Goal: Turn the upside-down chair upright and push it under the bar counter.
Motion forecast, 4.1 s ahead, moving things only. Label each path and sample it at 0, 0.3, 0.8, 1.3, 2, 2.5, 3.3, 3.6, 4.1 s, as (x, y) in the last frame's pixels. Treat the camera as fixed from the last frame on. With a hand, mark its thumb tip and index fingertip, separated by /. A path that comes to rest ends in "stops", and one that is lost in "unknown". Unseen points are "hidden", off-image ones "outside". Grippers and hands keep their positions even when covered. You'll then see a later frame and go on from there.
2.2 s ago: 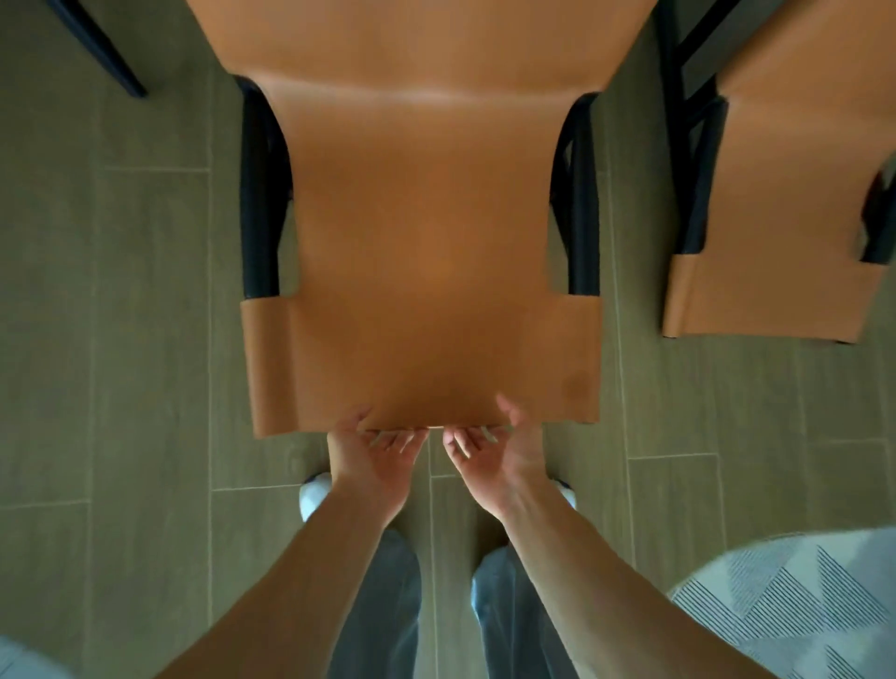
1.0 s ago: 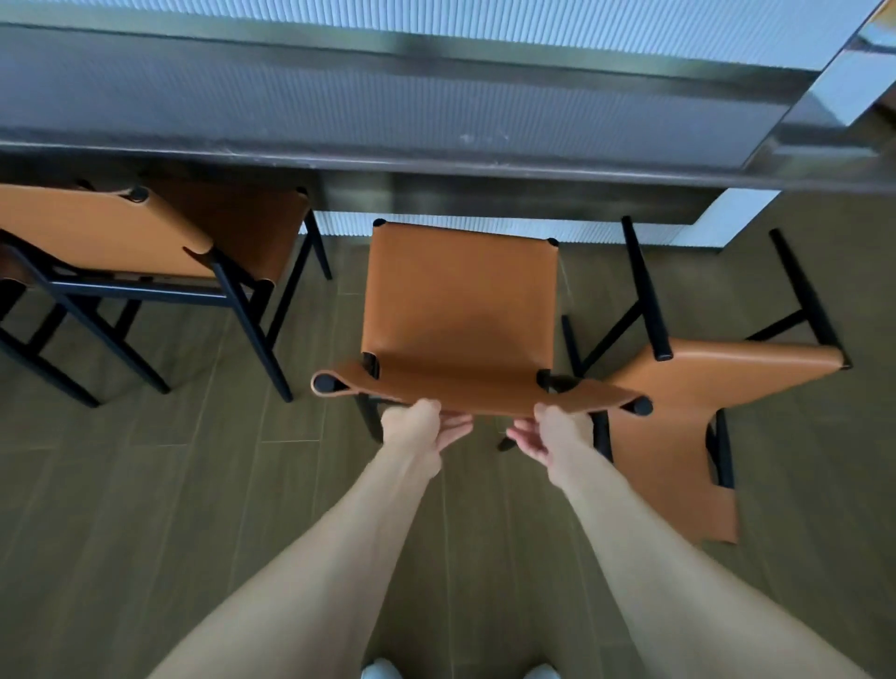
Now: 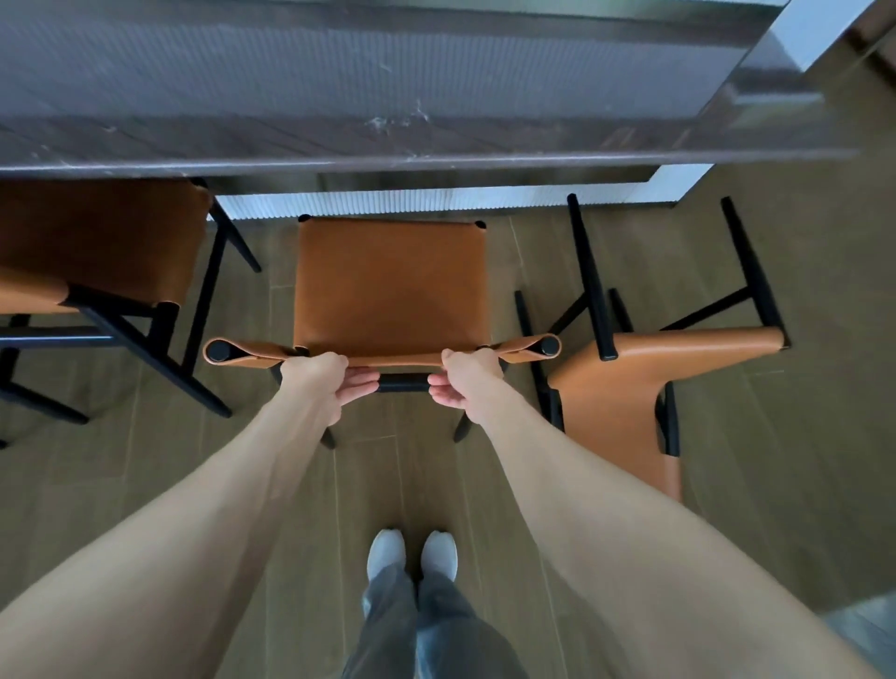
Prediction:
tan leather chair with black frame: (392, 308) (294, 323) stops
tan leather chair with black frame: (630, 385) (630, 385) (630, 385) (630, 385) (630, 385) (630, 385) (607, 438) (614, 441) (679, 420)
left hand: (341, 366)/(344, 366) (400, 385)/(412, 415) outside/(878, 607) outside (773, 554)/(790, 559) (641, 521)/(647, 526) (599, 505)/(601, 508) (605, 508)/(604, 509) (674, 559)/(682, 564)
right hand: (449, 356)/(450, 365) (524, 371)/(510, 395) outside outside (876, 550)/(854, 546) (698, 514)/(683, 518) (647, 493)/(635, 499) (655, 500)/(646, 505) (734, 546)/(726, 549)

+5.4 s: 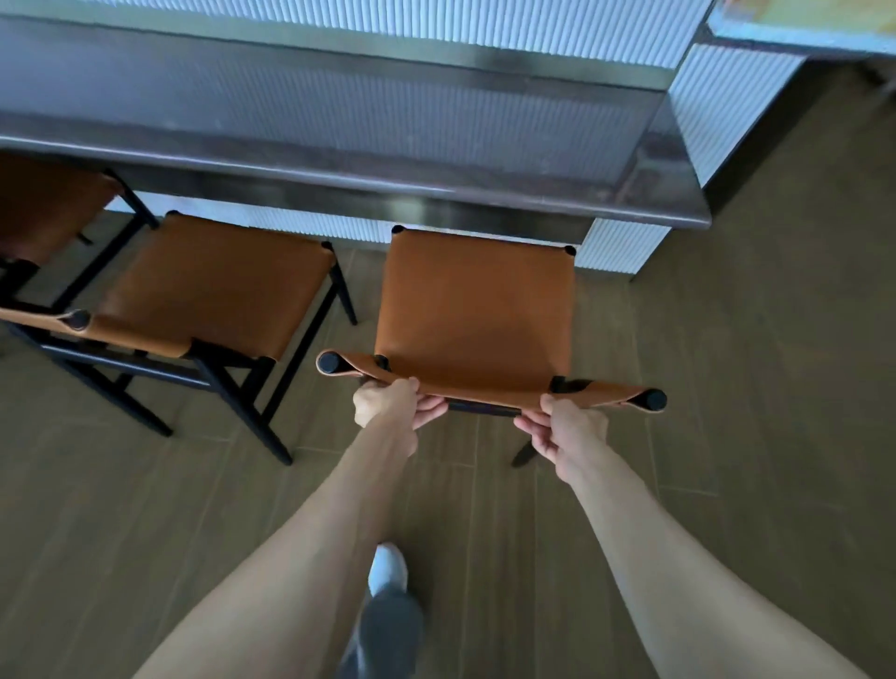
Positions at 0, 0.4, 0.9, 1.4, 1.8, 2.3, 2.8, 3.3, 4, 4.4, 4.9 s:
tan leather chair with black frame: (476, 329) (475, 296) (489, 300) (489, 300) (489, 300) (477, 297) (476, 307) (475, 299) (476, 289) (475, 287) (477, 280)
left hand: (413, 392)/(409, 383) (424, 328)/(426, 332) (448, 154)/(469, 163) (511, 238)/(520, 215) (379, 317)/(398, 272) (415, 295)/(410, 309) (431, 308)/(418, 311) (433, 278)/(421, 277) (420, 248)/(415, 257) (418, 246)/(412, 252) (351, 167)/(364, 179)
right hand: (541, 406)/(541, 407) (545, 347)/(539, 344) (712, 206)/(675, 227) (880, 173)/(777, 192) (808, 272)/(721, 270) (593, 321)/(591, 332) (544, 325)/(547, 310) (540, 293)/(549, 289) (550, 266)/(550, 270) (549, 265)/(549, 266) (466, 199)/(449, 213)

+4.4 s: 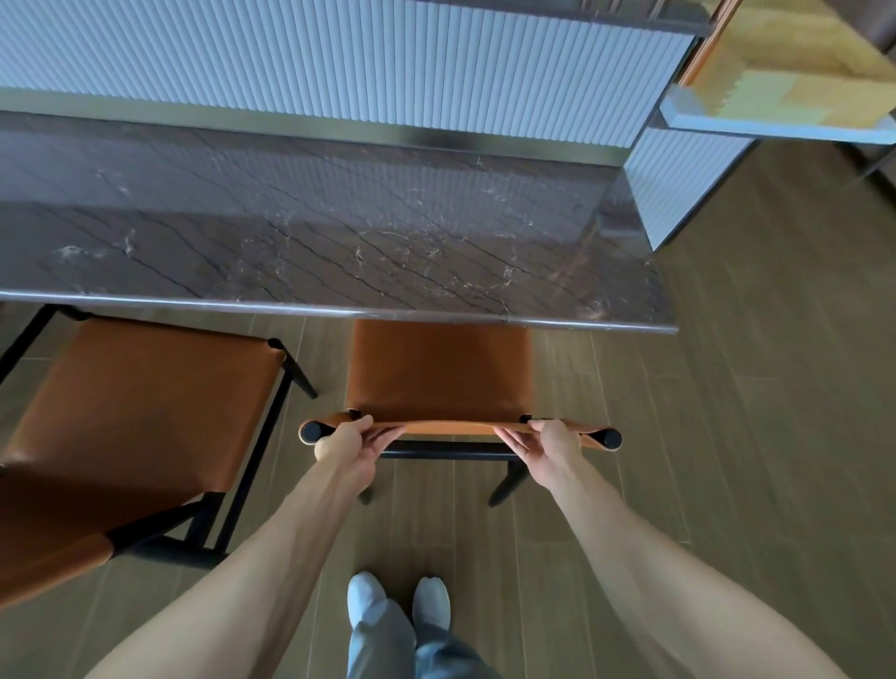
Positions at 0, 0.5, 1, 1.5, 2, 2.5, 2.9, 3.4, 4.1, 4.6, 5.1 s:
tan leather chair with black frame: (137, 427) (137, 427) (137, 427) (137, 427) (124, 437) (124, 418) (122, 416) (108, 433) (101, 423) (126, 373) (126, 360)
left hand: (377, 426)/(370, 420) (289, 410)/(307, 411) outside outside outside outside outside outside outside outside outside
right hand: (523, 428)/(522, 418) (430, 412)/(411, 416) outside outside outside outside outside/(9, 502) outside/(8, 543) outside (3, 430)/(60, 414) (40, 388)/(71, 377)

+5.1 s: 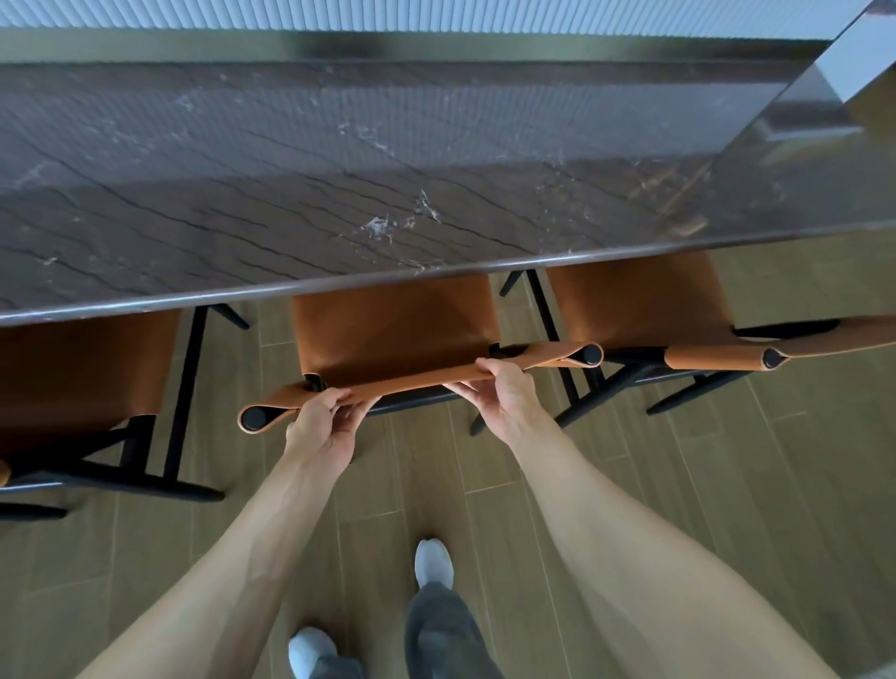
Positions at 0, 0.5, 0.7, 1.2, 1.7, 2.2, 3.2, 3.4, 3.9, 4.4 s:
left hand: (353, 394)/(343, 386) (358, 410)/(352, 396) (362, 422)/(358, 409) (364, 433)/(362, 417) (366, 449)/(362, 434) (362, 451)/(348, 436) (361, 452)/(355, 437) (360, 448)/(355, 437) (312, 452)/(328, 449) outside
right hand: (473, 368)/(479, 353) (486, 391)/(498, 362) (487, 401)/(493, 372) (513, 404)/(505, 381) (511, 417)/(509, 394) (504, 425)/(504, 401) (505, 427)/(503, 403) (504, 426)/(504, 403) (439, 400)/(418, 431) outside

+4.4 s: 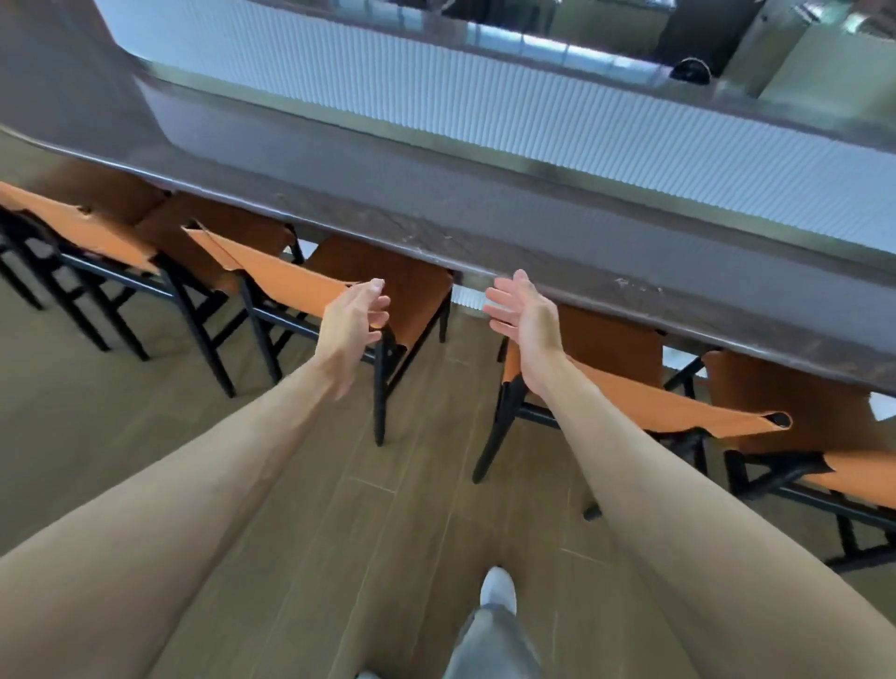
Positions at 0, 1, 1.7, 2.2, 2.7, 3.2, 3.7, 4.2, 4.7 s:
tan leather chair with black frame: (357, 291) (357, 291) (356, 306) (361, 308) (370, 309) (370, 303) stops
left hand: (375, 283)/(387, 287) (157, 191)/(175, 206) (227, 234)/(232, 247) (244, 256)/(251, 254) (263, 264)/(265, 262) (261, 261)/(268, 264) (263, 264)/(268, 266) (269, 263)/(273, 266) (274, 251)/(278, 257)
right hand: (515, 278)/(490, 285) (286, 233)/(294, 243) (309, 270)/(318, 272) (328, 289)/(347, 284) (344, 294)/(359, 287) (354, 298)/(365, 295) (357, 292)/(365, 290) (359, 294)/(372, 295) (348, 274)/(338, 295)

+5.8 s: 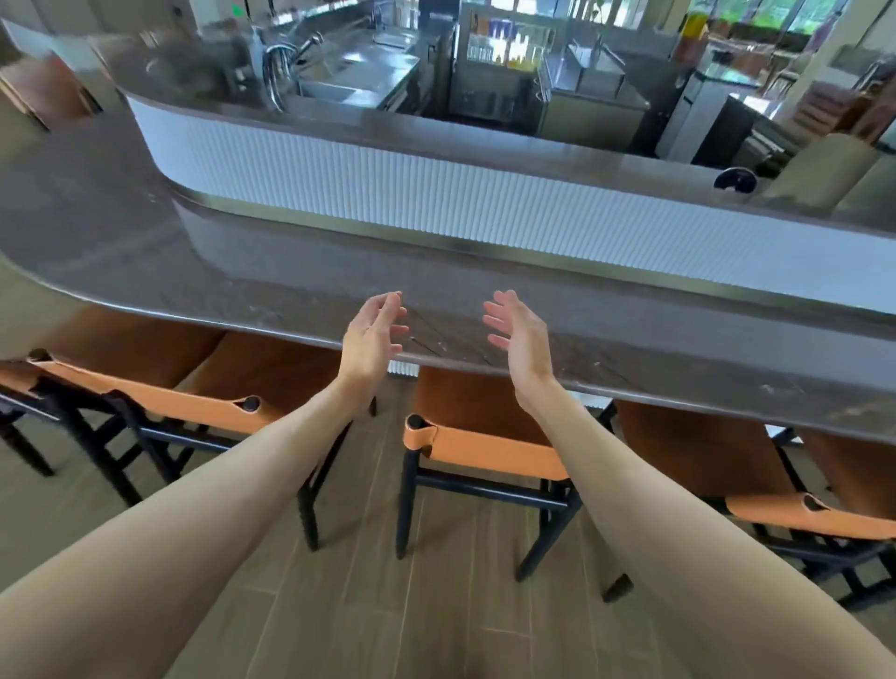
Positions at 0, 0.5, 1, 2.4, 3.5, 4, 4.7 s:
tan leather chair with black frame: (252, 385) (252, 385) (252, 385) (237, 378) (207, 369) (192, 361) (106, 325)
left hand: (391, 297)/(400, 298) outside/(44, 299) outside (114, 355)/(118, 356) (111, 373)/(107, 366) (115, 375)/(114, 370) (79, 235)/(107, 249)
right hand: (508, 298)/(493, 297) (175, 310)/(180, 309) (105, 284)/(112, 291) (220, 383)/(232, 375) (243, 400)/(254, 396) (246, 401)/(248, 392) (185, 251)/(185, 261)

